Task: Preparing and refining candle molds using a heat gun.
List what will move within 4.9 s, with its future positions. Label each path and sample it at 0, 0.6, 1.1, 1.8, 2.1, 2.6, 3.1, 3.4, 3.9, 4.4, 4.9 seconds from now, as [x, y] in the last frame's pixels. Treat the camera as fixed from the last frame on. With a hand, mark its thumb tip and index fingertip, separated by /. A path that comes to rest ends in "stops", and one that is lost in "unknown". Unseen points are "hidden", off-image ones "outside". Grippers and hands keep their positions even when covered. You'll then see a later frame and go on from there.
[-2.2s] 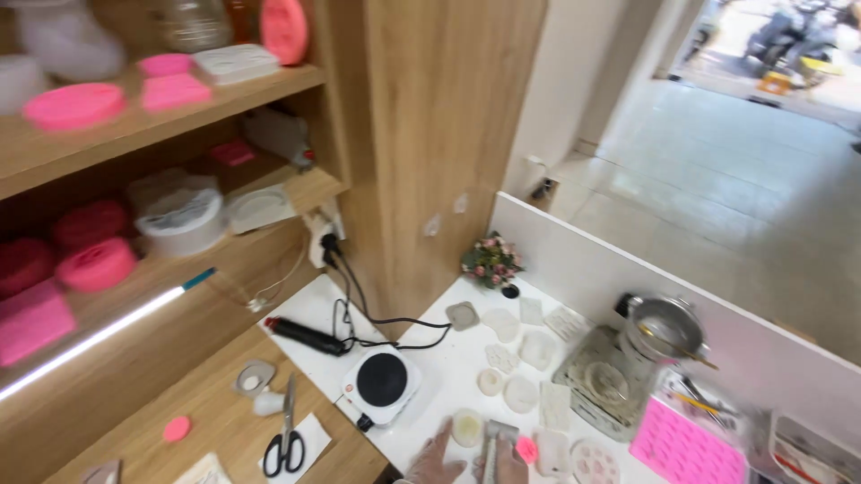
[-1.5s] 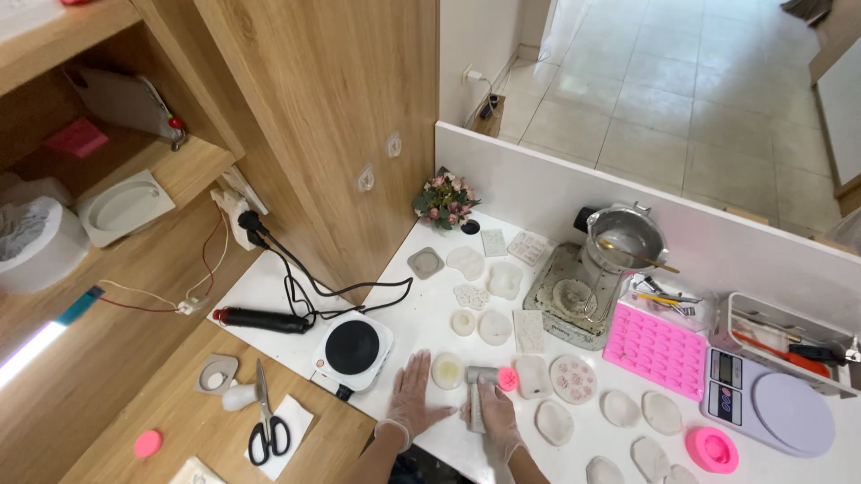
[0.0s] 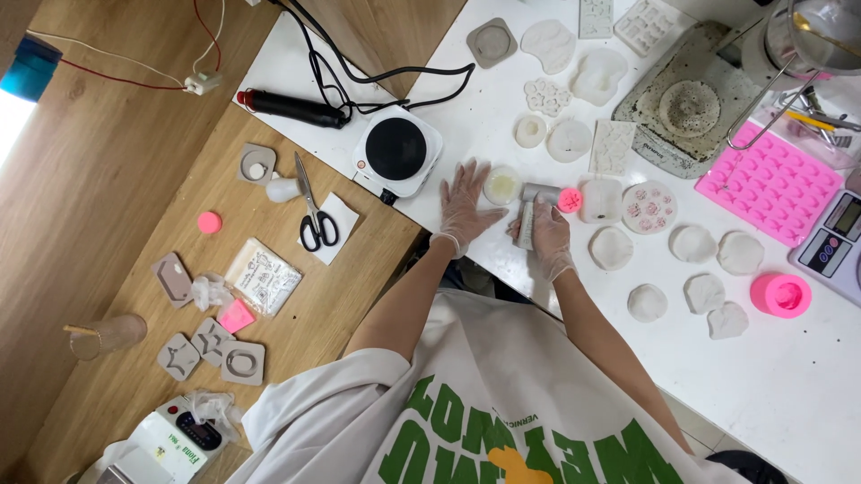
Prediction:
round translucent mold with pale yellow wax: [502, 186] [502, 186] [502, 186] [502, 186] [502, 186] [502, 186] [502, 186] [502, 186] [531, 186] stops
left hand: [505, 215]/[488, 163] [505, 215]/[488, 167] [504, 215]/[490, 169] [508, 222]/[489, 177] [509, 221]/[496, 166] [527, 214]/[501, 177] [533, 217]/[498, 174] [515, 222]/[517, 165] [510, 215]/[528, 168] [514, 217]/[521, 175] [523, 217]/[517, 177]

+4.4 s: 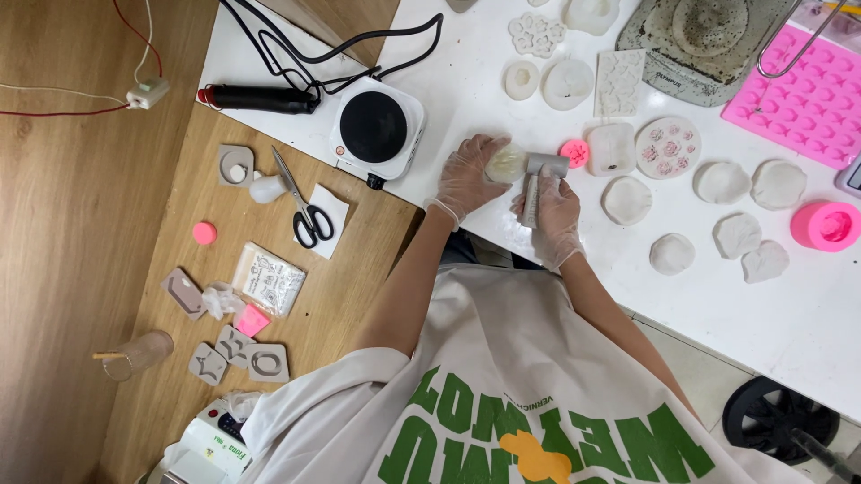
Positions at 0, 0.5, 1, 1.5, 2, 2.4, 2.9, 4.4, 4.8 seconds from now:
grey handheld heat gun: [540, 175] [541, 176] [544, 175] [543, 177] [546, 182] [545, 183] [547, 182] [540, 180] [516, 198]
left hand: [506, 187]/[509, 139] [515, 186]/[504, 142] [527, 180]/[503, 142] [502, 191]/[499, 130] [508, 189]/[521, 145] [521, 188]/[507, 145] [532, 168]/[493, 145] [512, 188]/[488, 129] [507, 193]/[489, 139]
right hand: [548, 168]/[541, 180] [549, 168]/[543, 180] [542, 165]/[537, 178] [549, 169]/[543, 180] [555, 176]/[548, 188] [555, 176]/[547, 189] [543, 174]/[541, 186] [527, 189]/[536, 182] [500, 207]/[519, 192]

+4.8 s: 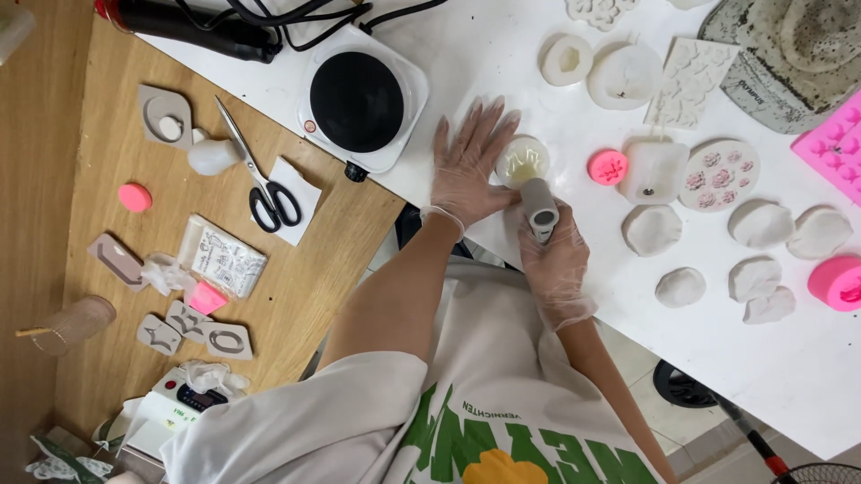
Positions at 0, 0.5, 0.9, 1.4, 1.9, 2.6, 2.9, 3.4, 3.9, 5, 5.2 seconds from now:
grey handheld heat gun: [541, 211] [520, 205] [536, 197] [548, 186] [541, 184] [542, 184] [546, 185] [540, 199] [559, 194] [555, 207] [545, 212]
right hand: [519, 220]/[545, 202] [498, 215]/[524, 203] [508, 200]/[526, 205] [524, 200]/[542, 183] [518, 197]/[538, 180] [520, 201]/[541, 181] [521, 184]/[543, 187] [527, 218]/[553, 195] [542, 216]/[565, 198] [538, 229]/[546, 212] [528, 234]/[544, 211]

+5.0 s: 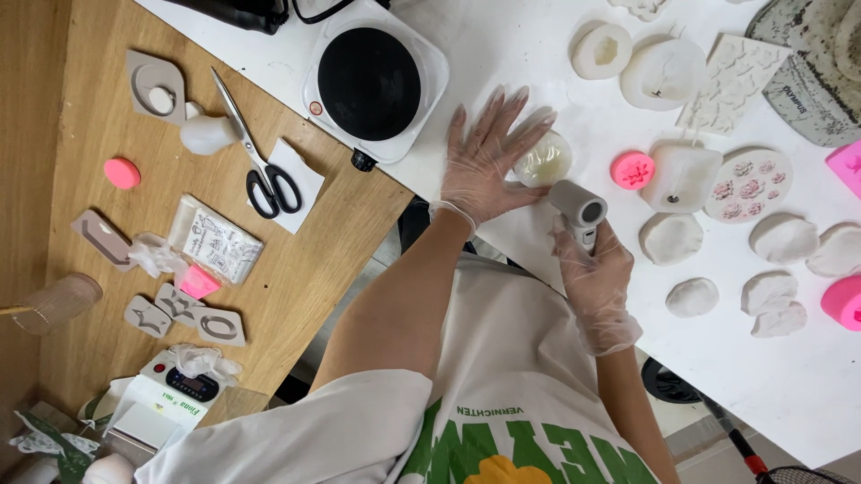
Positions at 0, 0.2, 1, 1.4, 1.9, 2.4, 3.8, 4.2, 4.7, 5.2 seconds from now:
grey handheld heat gun: [580, 210] [567, 214] [556, 210] [527, 216] [577, 206] [573, 198] [568, 197] [559, 191] [559, 193] [572, 193]
left hand: [553, 193]/[549, 116] [545, 194]/[547, 117] [549, 194]/[541, 114] [520, 180]/[535, 105] [551, 194]/[534, 104] [549, 194]/[533, 105] [543, 192]/[534, 102] [538, 194]/[533, 105] [539, 191]/[534, 102] [549, 191]/[532, 103]
right hand: [560, 233]/[569, 214] [548, 237]/[566, 212] [544, 228]/[562, 203] [516, 230]/[533, 207] [556, 220]/[583, 198] [550, 209]/[577, 193] [548, 210]/[575, 196] [538, 202]/[566, 191] [537, 206]/[564, 196] [554, 209]/[578, 196]

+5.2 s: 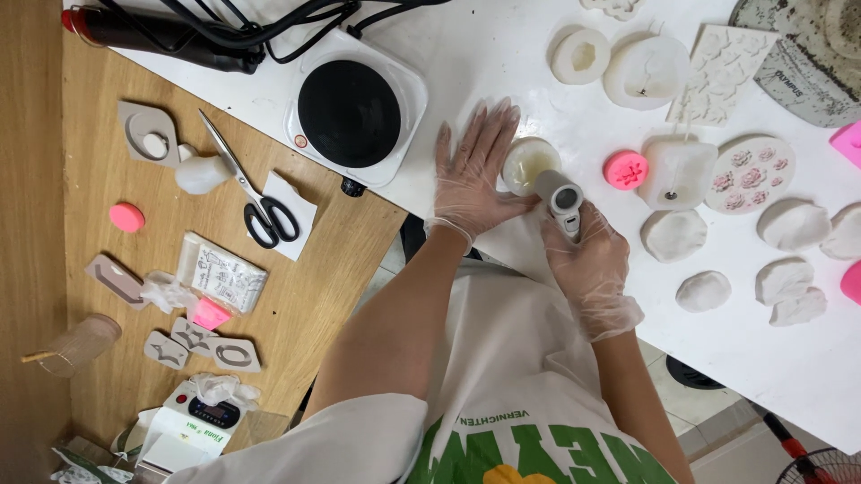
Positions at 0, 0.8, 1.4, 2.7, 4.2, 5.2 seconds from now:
grey handheld heat gun: [562, 200] [569, 195] [547, 209] [542, 213] [520, 218] [558, 210]
left hand: [542, 199]/[516, 115] [547, 196]/[517, 116] [536, 197]/[517, 116] [529, 202]/[517, 116] [512, 166]/[523, 113] [529, 205]/[520, 117]
right hand: [545, 217]/[570, 202] [551, 212]/[575, 195] [536, 228]/[559, 213] [532, 229]/[556, 211] [511, 233]/[537, 205] [539, 210]/[535, 217]

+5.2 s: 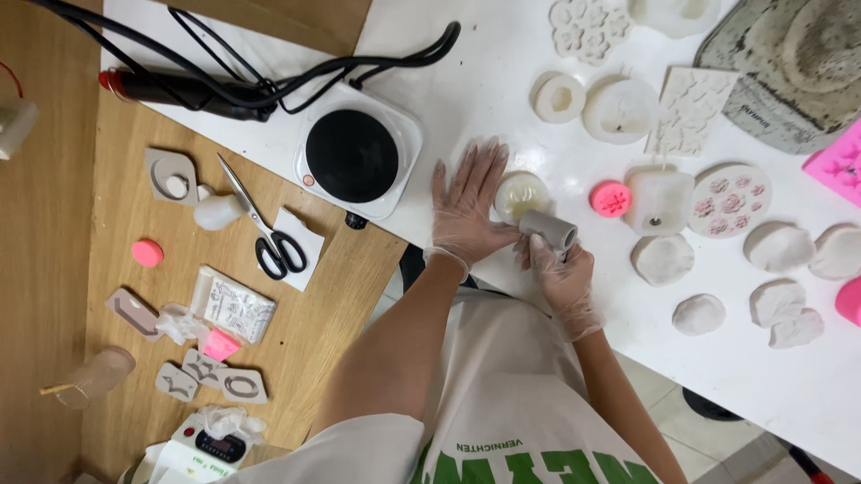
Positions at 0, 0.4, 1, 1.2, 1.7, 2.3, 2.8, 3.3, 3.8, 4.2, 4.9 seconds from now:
grey handheld heat gun: [543, 234] [547, 227] [548, 200] [543, 184] [566, 218] [569, 220] [569, 207] [579, 237] [731, 385] outside outside
round translucent mold with pale yellow wax: [521, 196] [521, 196] [521, 196] [521, 196] [521, 196] [521, 196] [524, 182] [528, 178] [606, 344] outside hidden
left hand: [519, 232]/[505, 152] [519, 226]/[500, 150] [515, 217]/[495, 151] [497, 205]/[469, 159] [489, 168]/[470, 147] [499, 180]/[493, 157] [511, 159]/[506, 148] [508, 157]/[508, 145] [554, 275]/[568, 232] outside unknown
right hand: [526, 234]/[524, 242] [531, 221]/[529, 235] [526, 200]/[534, 196] [529, 205]/[540, 191] [547, 224]/[560, 207] [543, 220]/[553, 204] [565, 205]/[567, 199] [580, 231]/[575, 227] [737, 391]/[687, 354] outside outside

